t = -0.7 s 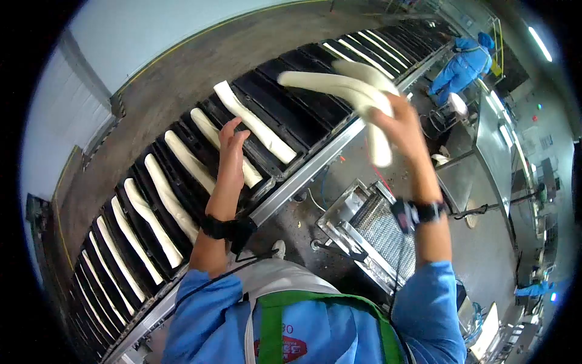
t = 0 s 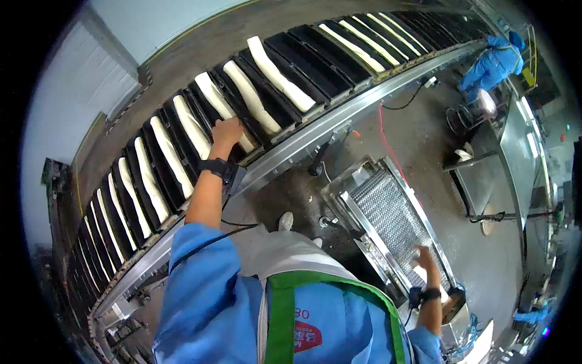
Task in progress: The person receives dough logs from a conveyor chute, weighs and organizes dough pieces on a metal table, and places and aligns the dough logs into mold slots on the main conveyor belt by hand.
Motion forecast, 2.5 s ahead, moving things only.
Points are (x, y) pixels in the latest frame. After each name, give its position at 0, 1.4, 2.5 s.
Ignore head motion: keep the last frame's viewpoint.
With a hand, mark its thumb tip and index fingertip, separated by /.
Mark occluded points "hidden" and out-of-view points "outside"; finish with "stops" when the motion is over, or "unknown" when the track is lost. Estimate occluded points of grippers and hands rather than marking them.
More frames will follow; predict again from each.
long pale dough log: (276, 78) (276, 78) (264, 79)
long pale dough log: (251, 97) (294, 71) (301, 69)
left hand: (240, 128)/(236, 125) (326, 102)/(320, 102) (342, 86)/(337, 85)
right hand: (411, 257)/(416, 241) (441, 157)/(440, 142) (515, 141)/(518, 134)

